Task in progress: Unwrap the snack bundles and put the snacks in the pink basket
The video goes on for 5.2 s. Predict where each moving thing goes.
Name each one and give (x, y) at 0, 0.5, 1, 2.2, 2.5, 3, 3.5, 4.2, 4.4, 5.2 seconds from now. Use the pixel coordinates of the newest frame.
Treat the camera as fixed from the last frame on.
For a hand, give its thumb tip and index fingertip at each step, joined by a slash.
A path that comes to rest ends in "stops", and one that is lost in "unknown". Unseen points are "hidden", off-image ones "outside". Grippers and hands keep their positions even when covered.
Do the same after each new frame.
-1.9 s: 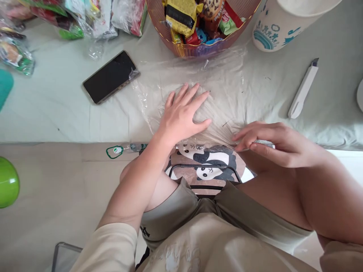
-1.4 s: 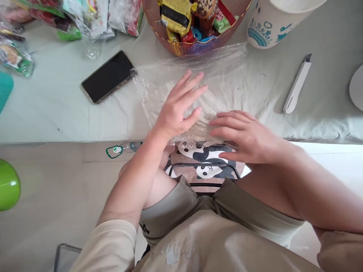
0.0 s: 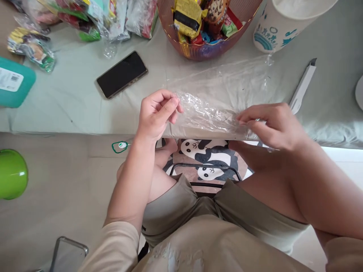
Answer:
clear plastic wrap sheet: (218, 100) (214, 91) (217, 96) (224, 106) (225, 106) (228, 103) (227, 101) (226, 99) stops
left hand: (181, 93)/(177, 105) (201, 114)/(197, 114) (207, 118)/(198, 115) (208, 111)/(209, 117) (210, 112)/(212, 115) (213, 109)/(218, 115) (213, 110)/(219, 116) (214, 111)/(220, 117) (214, 111)/(220, 118) (212, 112)/(208, 129)
right hand: (248, 120)/(242, 127) (195, 113)/(203, 120) (203, 112)/(212, 116) (208, 109)/(219, 108) (210, 109)/(219, 109) (202, 114)/(215, 112) (213, 107)/(207, 112) (215, 110)/(216, 113) (214, 110)/(216, 113) (220, 112)/(218, 116)

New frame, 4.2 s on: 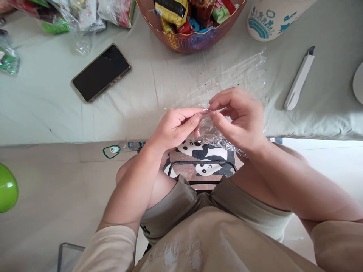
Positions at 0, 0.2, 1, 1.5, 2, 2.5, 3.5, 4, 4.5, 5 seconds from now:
clear plastic wrap sheet: (220, 100) (220, 100) (218, 100) (219, 98) (217, 102) (215, 104) (215, 108) (212, 112) (210, 113) (213, 111)
left hand: (208, 114)/(214, 119) (207, 114)/(214, 119) (206, 115)/(202, 132) (204, 118)/(209, 128) (203, 118)/(204, 130) (200, 118)/(194, 133) (197, 115)/(200, 125) (192, 120)/(187, 132) (182, 103)/(182, 118) (180, 118)/(180, 97)
right hand: (208, 112)/(210, 116) (207, 112)/(210, 116) (214, 113)/(212, 118) (211, 114)/(209, 119) (213, 116)/(211, 120) (215, 115)/(212, 119) (209, 116)/(216, 122) (213, 102)/(218, 100) (215, 113)/(216, 97) (208, 133)/(206, 125)

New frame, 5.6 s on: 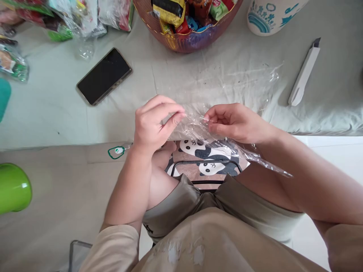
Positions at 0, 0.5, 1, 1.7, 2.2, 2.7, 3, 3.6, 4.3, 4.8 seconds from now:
clear plastic wrap sheet: (216, 112) (213, 109) (213, 110) (211, 98) (208, 98) (208, 97) (208, 96) (213, 89) (211, 98) (212, 92)
left hand: (183, 113)/(186, 116) (168, 96)/(161, 109) (145, 85)/(158, 106) (152, 93)/(153, 105) (152, 77)/(156, 98) (157, 82)/(161, 97) (164, 82)/(159, 93) (164, 56)/(162, 54) (167, 70)/(160, 78) (165, 74)/(159, 81)
right hand: (208, 133)/(205, 126) (208, 132)/(205, 131) (216, 131)/(211, 128) (284, 78)/(228, 97) (238, 101)/(232, 114) (259, 83)/(251, 95) (253, 84)/(250, 95) (251, 85)/(250, 97) (265, 78)/(262, 82) (265, 71)/(269, 66)

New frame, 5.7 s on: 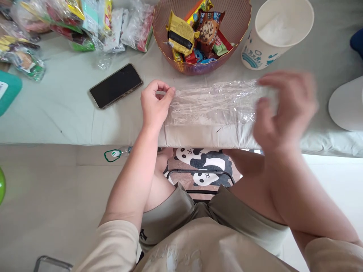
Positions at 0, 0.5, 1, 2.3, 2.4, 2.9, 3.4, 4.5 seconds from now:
clear plastic wrap sheet: (214, 104) (212, 104) (209, 106) (198, 147) (197, 141) (206, 107) (199, 93) (214, 104)
left hand: (174, 88)/(170, 93) (172, 81)/(164, 87) (168, 104)/(151, 87) (177, 141)/(190, 100) (176, 133)/(181, 90) (198, 113)/(194, 111) (191, 102)/(186, 102) (195, 116)/(197, 106)
right hand: (251, 101)/(242, 85) (199, 133)/(194, 114) (205, 126)/(203, 110) (197, 137)/(199, 128) (201, 130)/(207, 134) (228, 92)/(224, 100) (209, 108)/(213, 109) (218, 108)/(214, 91)

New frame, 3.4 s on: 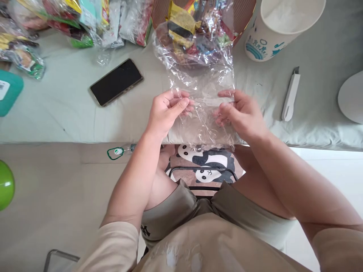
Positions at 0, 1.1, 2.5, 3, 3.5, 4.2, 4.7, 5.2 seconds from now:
clear plastic wrap sheet: (201, 87) (217, 99) (213, 113) (206, 115) (210, 108) (214, 118) (207, 119) (201, 127)
left hand: (194, 96)/(188, 97) (197, 111)/(199, 101) (189, 104)/(193, 101) (195, 112)/(192, 83) (196, 109)/(191, 83) (192, 108)/(191, 105) (194, 118)/(193, 93) (198, 117)/(195, 80)
right hand: (213, 102)/(216, 104) (222, 102)/(217, 85) (243, 92)/(245, 77) (213, 118)/(220, 88) (213, 116)/(219, 117) (229, 105)/(227, 106) (224, 106)/(228, 101) (198, 139)/(202, 141)

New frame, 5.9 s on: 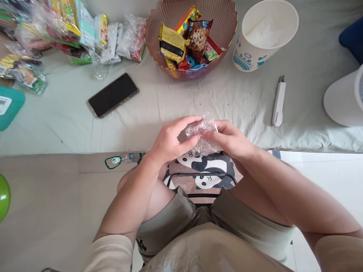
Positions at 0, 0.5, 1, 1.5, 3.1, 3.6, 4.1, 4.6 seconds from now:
clear plastic wrap sheet: (203, 134) (198, 127) (208, 119) (201, 127) hidden hidden hidden hidden
wrapped red and white snack bundle: (132, 38) (132, 38) (132, 38) (132, 38) (132, 38) (132, 38) (156, 72) (181, 109)
left hand: (200, 136)/(205, 120) (201, 124)/(196, 112) (211, 127)/(205, 115) (208, 124)/(201, 128) (206, 108)/(199, 122) (154, 92)/(155, 100) (148, 103)/(146, 105) (152, 103)/(168, 93)
right hand: (198, 133)/(199, 138) (199, 125)/(205, 124) (208, 110)/(218, 127) (205, 113)/(214, 128) unknown

